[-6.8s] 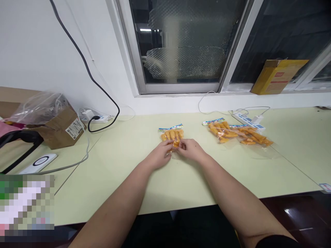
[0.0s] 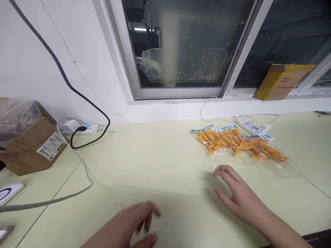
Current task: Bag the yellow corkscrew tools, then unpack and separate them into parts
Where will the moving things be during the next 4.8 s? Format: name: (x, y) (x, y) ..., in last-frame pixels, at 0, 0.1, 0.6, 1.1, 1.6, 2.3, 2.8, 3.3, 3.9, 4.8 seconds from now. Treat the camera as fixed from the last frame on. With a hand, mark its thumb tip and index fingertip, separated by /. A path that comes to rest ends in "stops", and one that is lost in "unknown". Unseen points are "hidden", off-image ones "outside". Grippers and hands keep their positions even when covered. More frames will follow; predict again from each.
clear plastic bag with colorful header: (209, 142) (209, 142) (200, 136) (179, 141) (175, 138) (175, 136) (176, 129) (179, 129) (184, 119) (169, 128)
left hand: (151, 208)/(150, 196) (168, 199)/(171, 188) (172, 162)/(173, 152) (167, 160)/(169, 153) (166, 156)/(170, 152) (160, 133)/(164, 132) (163, 118)/(162, 114) (164, 114)/(162, 111) (168, 113)/(159, 109) (169, 127)/(164, 122)
right hand: (218, 189)/(211, 179) (203, 165)/(199, 156) (194, 149)/(197, 138) (193, 144)/(189, 137) (186, 147)/(183, 147) (187, 132)/(185, 132) (190, 119)/(189, 119) (195, 113)/(194, 114) (206, 113)/(205, 111) (169, 151)/(164, 139)

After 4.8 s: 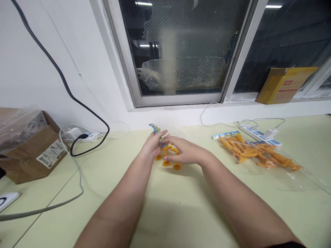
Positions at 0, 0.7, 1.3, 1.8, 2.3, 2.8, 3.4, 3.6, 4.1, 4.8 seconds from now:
clear plastic bag with colorful header: (167, 134) (173, 130) (174, 136) (175, 148) (179, 138) (171, 126) (170, 125) (171, 125) (172, 136) (173, 137)
left hand: (168, 133)/(162, 128) (152, 125)/(152, 122) (153, 122)/(150, 123) (162, 131)/(158, 128) (163, 133)/(156, 121) (153, 125)/(149, 122) (157, 136)/(156, 131) (159, 137)/(156, 132) (156, 140)/(150, 131) (159, 147)/(155, 138)
right hand: (166, 159)/(161, 146) (193, 125)/(196, 126) (193, 124)/(195, 125) (191, 126)/(194, 129) (202, 113)/(204, 120) (192, 128)/(197, 113) (189, 134)/(189, 131) (190, 135)/(190, 132) (192, 138)/(191, 133) (182, 153)/(182, 151)

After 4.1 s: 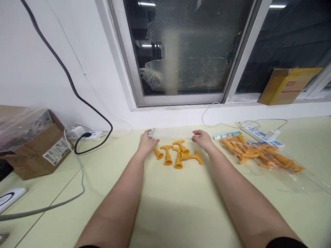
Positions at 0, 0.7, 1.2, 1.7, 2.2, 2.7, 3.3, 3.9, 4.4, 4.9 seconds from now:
clear plastic bag with colorful header: (238, 149) (238, 149) (238, 149) (238, 149) (238, 149) (233, 148) (212, 141) (174, 172) (164, 171) hidden
yellow corkscrew tool: (157, 152) (160, 153) (158, 162) (159, 162) (159, 162) (161, 167) (149, 174) stops
yellow corkscrew tool: (168, 155) (168, 155) (168, 164) (165, 167) stops
yellow corkscrew tool: (178, 159) (178, 159) (175, 167) (176, 168) (176, 168) (176, 168) (176, 168) hidden hidden hidden
yellow corkscrew tool: (182, 147) (182, 151) (183, 158) (187, 167) stops
yellow corkscrew tool: (192, 156) (194, 162) (195, 165) (199, 173) stops
bunch of yellow corkscrew tools: (239, 149) (239, 149) (239, 149) (239, 149) (239, 149) (234, 147) (212, 142) (178, 165) (173, 165) (175, 175)
left hand: (158, 139)/(151, 130) (160, 146)/(157, 137) (160, 154)/(155, 141) (163, 147)/(161, 144) (155, 147)/(155, 142) (159, 156)/(161, 154) (161, 155)/(163, 155) (165, 145)/(165, 138) (159, 138)/(158, 135) (155, 137)/(154, 131)
right hand: (193, 137)/(192, 133) (184, 152)/(183, 150) (184, 158)/(180, 155) (181, 149)/(182, 147) (202, 146)/(202, 139) (218, 150)/(222, 142) (215, 143)/(212, 142) (195, 146)/(194, 142) (186, 135)/(179, 136) (193, 129)/(185, 129)

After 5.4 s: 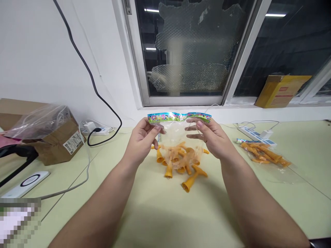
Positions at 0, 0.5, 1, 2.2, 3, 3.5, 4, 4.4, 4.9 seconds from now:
clear plastic bag with colorful header: (179, 140) (178, 131) (182, 132) (180, 127) (180, 126) (180, 124) (161, 140) (164, 136) (175, 123)
left hand: (161, 127)/(159, 124) (160, 129)/(158, 126) (155, 126)/(157, 124) (147, 123)/(146, 126) (153, 126)/(148, 127) (147, 122)/(147, 122) (133, 119)/(133, 130) (134, 116)/(142, 120) (157, 131)/(151, 123)
right hand: (198, 122)/(190, 121) (203, 127)/(194, 118) (206, 123)/(200, 121) (207, 126)/(204, 125) (205, 124)/(204, 126) (204, 125)/(202, 121) (193, 128)/(193, 121) (189, 131)/(194, 126) (197, 123)/(206, 117)

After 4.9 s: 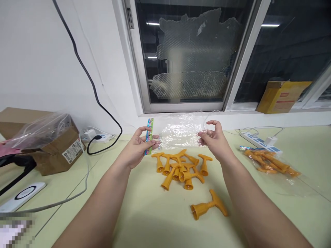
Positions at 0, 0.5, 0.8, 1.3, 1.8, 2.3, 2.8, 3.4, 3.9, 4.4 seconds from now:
clear plastic bag with colorful header: (176, 133) (175, 129) (174, 133) (177, 135) (176, 138) stops
clear plastic bag with colorful header: (270, 163) (270, 163) (270, 163) (270, 163) (270, 163) (270, 163) (253, 158) (233, 152) (235, 148) (209, 154)
bunch of yellow corkscrew tools: (270, 163) (270, 163) (270, 163) (270, 163) (270, 163) (270, 163) (249, 154) (230, 150) (232, 147) (208, 155)
left hand: (158, 141)/(152, 132) (161, 145)/(159, 134) (163, 148)/(157, 136) (163, 144)/(162, 138) (157, 145)/(158, 142) (148, 154)/(150, 151) (151, 165)/(153, 162) (154, 165)/(156, 163) stops
right hand: (198, 131)/(208, 125) (197, 137)/(196, 134) (197, 141)/(196, 138) (195, 143)/(194, 141) (196, 141)/(194, 140) (226, 147)/(227, 141) (231, 159)/(237, 149) (218, 156)/(225, 151) (231, 156)/(231, 150) (221, 150)/(219, 146)

